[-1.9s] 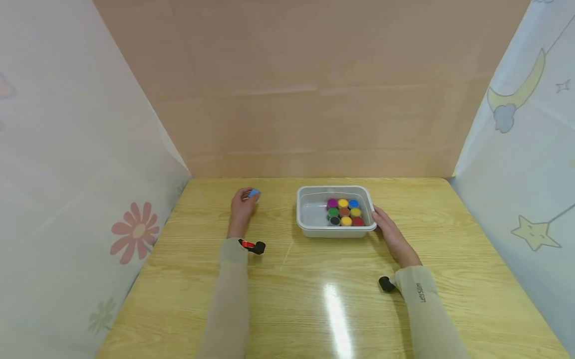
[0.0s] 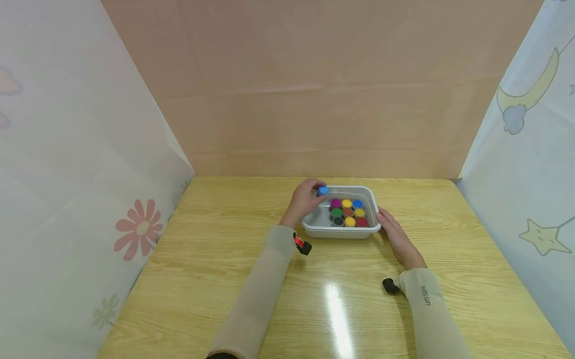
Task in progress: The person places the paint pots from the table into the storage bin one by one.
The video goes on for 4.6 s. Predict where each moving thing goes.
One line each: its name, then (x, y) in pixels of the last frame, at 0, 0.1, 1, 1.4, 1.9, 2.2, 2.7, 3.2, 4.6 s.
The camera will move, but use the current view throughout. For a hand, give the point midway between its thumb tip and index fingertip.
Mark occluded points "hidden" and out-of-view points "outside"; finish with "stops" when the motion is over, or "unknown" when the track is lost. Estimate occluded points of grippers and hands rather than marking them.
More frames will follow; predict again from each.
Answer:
light blue paint pot: (323, 191) (323, 192) (325, 199) (325, 202) stops
left hand: (331, 192) (332, 193) (333, 201) (334, 203) (333, 204) (332, 204) (332, 202) (323, 195) (309, 204)

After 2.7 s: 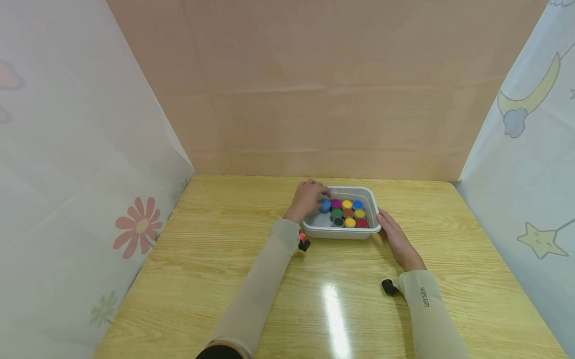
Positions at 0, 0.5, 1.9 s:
left hand: (333, 203) (323, 195) (310, 204)

